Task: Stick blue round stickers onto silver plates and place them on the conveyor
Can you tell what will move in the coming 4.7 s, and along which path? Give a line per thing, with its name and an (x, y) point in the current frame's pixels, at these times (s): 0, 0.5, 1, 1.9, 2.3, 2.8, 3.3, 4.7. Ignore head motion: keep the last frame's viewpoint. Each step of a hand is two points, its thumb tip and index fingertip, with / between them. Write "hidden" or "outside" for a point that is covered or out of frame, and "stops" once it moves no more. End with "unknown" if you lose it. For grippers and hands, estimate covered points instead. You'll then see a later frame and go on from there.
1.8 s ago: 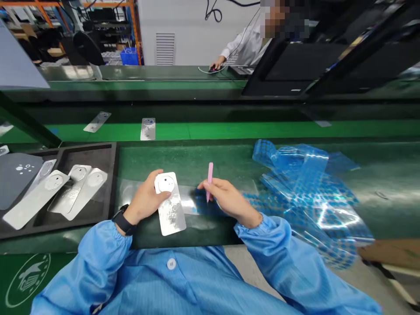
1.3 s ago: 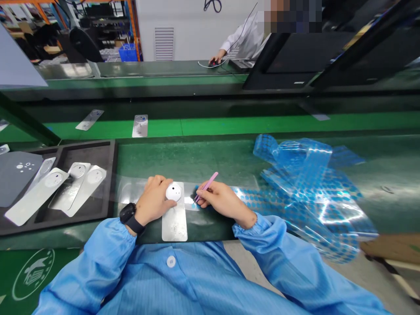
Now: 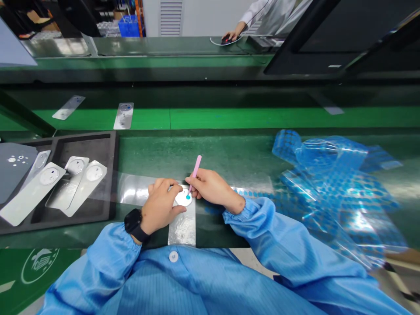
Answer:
pink tweezers: (195, 173) (195, 174) (196, 174) (201, 181) (201, 186) (203, 187) (201, 176) (224, 174)
silver plate: (182, 217) (183, 217) (184, 216) (185, 215) (185, 215) (184, 216) (186, 218) (171, 114)
silver plate: (33, 193) (33, 193) (33, 193) (33, 193) (33, 193) (33, 193) (33, 193) (132, 199)
left hand: (182, 209)/(182, 192) (182, 209)/(183, 194) (181, 208)/(188, 201) (182, 207)/(189, 201) (183, 207)/(188, 200) (182, 207)/(189, 200) (183, 207)/(183, 194) (125, 192)/(124, 181)
right hand: (185, 179)/(190, 187) (186, 180)/(190, 188) (186, 181)/(188, 187) (189, 187)/(189, 192) (192, 189)/(190, 194) (191, 190)/(188, 194) (199, 182)/(195, 186) (210, 179)/(212, 183)

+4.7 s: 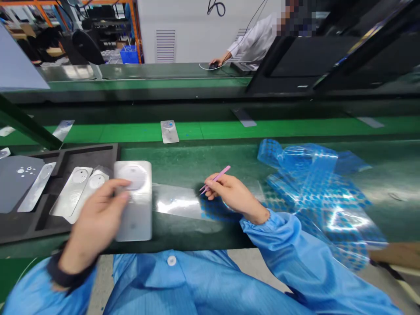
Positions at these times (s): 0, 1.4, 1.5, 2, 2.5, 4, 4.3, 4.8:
pink tweezers: (215, 179) (196, 168) (196, 167) (191, 175) (189, 176) (191, 189) (193, 192) (173, 186)
silver plate: (133, 200) (172, 210) (173, 211) (174, 212) (174, 211) (175, 208) (174, 208) (166, 211)
blue round sticker: hidden (186, 186) (186, 186) (179, 196) (178, 197) (178, 195) (178, 196) hidden
left hand: (127, 194)/(126, 185) (167, 204)/(165, 192) (168, 205)/(165, 191) (178, 212)/(175, 198) (179, 213)/(175, 199) (178, 210)/(179, 201) (177, 209)/(178, 201) (173, 201)/(170, 192)
right hand: (203, 183)/(205, 188) (187, 171)/(190, 176) (187, 170)/(191, 176) (181, 180)/(182, 186) (180, 181)/(181, 186) (182, 191)/(180, 196) (183, 193)/(181, 199) (178, 195)/(173, 190)

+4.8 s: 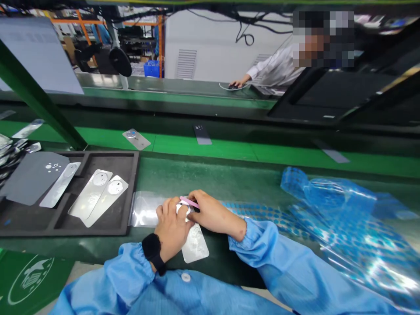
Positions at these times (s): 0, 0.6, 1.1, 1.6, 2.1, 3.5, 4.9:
pink tweezers: (189, 202) (188, 191) (187, 134) (209, 138) (239, 191) (217, 191) (199, 189)
silver plate: (192, 234) (176, 224) (152, 133) stops
silver plate: (202, 135) (202, 135) (183, 129) (191, 143) (208, 234) (198, 229) (195, 227)
blue round sticker: hidden hidden hidden hidden hidden (203, 211) (192, 211)
left hand: (188, 219)/(186, 209) (191, 216)/(181, 204) (182, 215)/(182, 206) (177, 194)/(170, 192) (183, 213)/(177, 186) (186, 224)/(185, 205) (185, 227)/(188, 208)
right hand: (193, 213)/(189, 207) (189, 203)/(188, 194) (180, 140)/(189, 137) (206, 152)/(200, 155) (230, 188)/(225, 196) (201, 193)/(207, 202) (191, 195)/(194, 202)

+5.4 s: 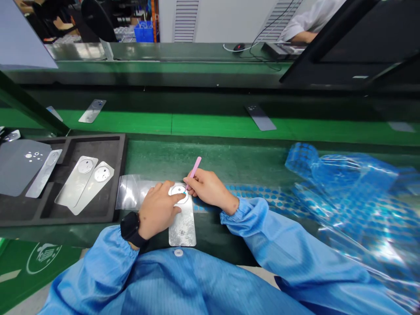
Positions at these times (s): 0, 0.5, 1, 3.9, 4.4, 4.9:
pink tweezers: (193, 173) (198, 177) (197, 182) stops
silver plate: (181, 215) (182, 215) (182, 215) (157, 126) stops
silver plate: (77, 181) (77, 181) (77, 181) (56, 176) (146, 235) (166, 219)
left hand: (177, 208)/(184, 197) (177, 209)/(184, 198) (177, 207)/(184, 198) (40, 162)/(33, 162) (140, 211)/(148, 207) (159, 203)/(164, 199)
right hand: (184, 179)/(186, 184) (188, 183)/(188, 188) (187, 186)/(185, 190) (195, 185)/(194, 190) stops

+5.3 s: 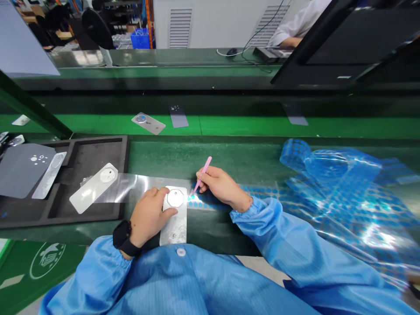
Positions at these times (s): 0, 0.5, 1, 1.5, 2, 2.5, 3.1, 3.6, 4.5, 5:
pink tweezers: (203, 174) (190, 173) (192, 176) (193, 177) (192, 177) (197, 185) (195, 189) (199, 190) (182, 95) (239, 150)
silver plate: (174, 217) (177, 216) (177, 216) (177, 216) (177, 216) (177, 216) (177, 217) (178, 217) (148, 108) (148, 108)
silver plate: (178, 116) (178, 116) (178, 116) (178, 116) (178, 116) (178, 116) (178, 116) (178, 116) (113, 104) (128, 128)
blue round sticker: (192, 194) (181, 197) (180, 198) (180, 197) (180, 196) (181, 196) (181, 196) (181, 197) hidden hidden
left hand: (172, 209)/(170, 193) (180, 213)/(178, 200) (180, 213)/(178, 200) (180, 213)/(177, 200) (179, 213)/(181, 201) (179, 211)/(182, 201) (179, 210)/(182, 201) (178, 210)/(179, 200) (115, 113)/(106, 105) (120, 105)/(114, 107)
right hand: (191, 173)/(198, 181) (183, 176)/(186, 183) (185, 179)/(186, 184) (185, 180)/(186, 185) (184, 181)/(186, 186) (186, 189)/(188, 191) (185, 191)/(185, 194) (189, 190)/(189, 194) (176, 106)/(177, 104) (228, 150)/(223, 160)

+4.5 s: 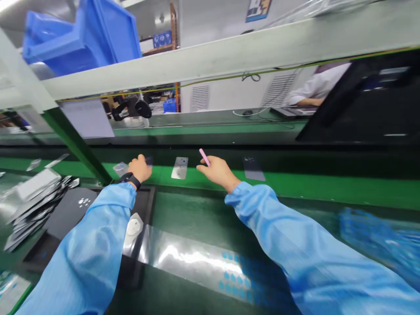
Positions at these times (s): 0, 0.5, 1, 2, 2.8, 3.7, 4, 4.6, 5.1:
pink tweezers: (205, 157) (273, 224) (239, 263) (234, 253) (221, 242) (217, 240) (217, 240) (218, 240) (227, 245)
silver plate: (148, 162) (159, 187) (184, 246) (200, 297) (201, 299) stops
left hand: (149, 167)/(143, 161) (152, 160)/(147, 161) (165, 263)/(170, 260) (199, 288)/(200, 264) (202, 294)/(200, 273) (203, 295)/(202, 276) (202, 294)/(202, 277) (201, 293)/(208, 274) (198, 291)/(209, 273)
right hand: (200, 165)/(201, 164) (258, 223)/(255, 233) (223, 266)/(226, 271) (222, 259)/(225, 265) (208, 248)/(213, 257) (206, 246)/(209, 255) (206, 247)/(209, 256) (206, 248)/(209, 256) (213, 251)/(215, 256)

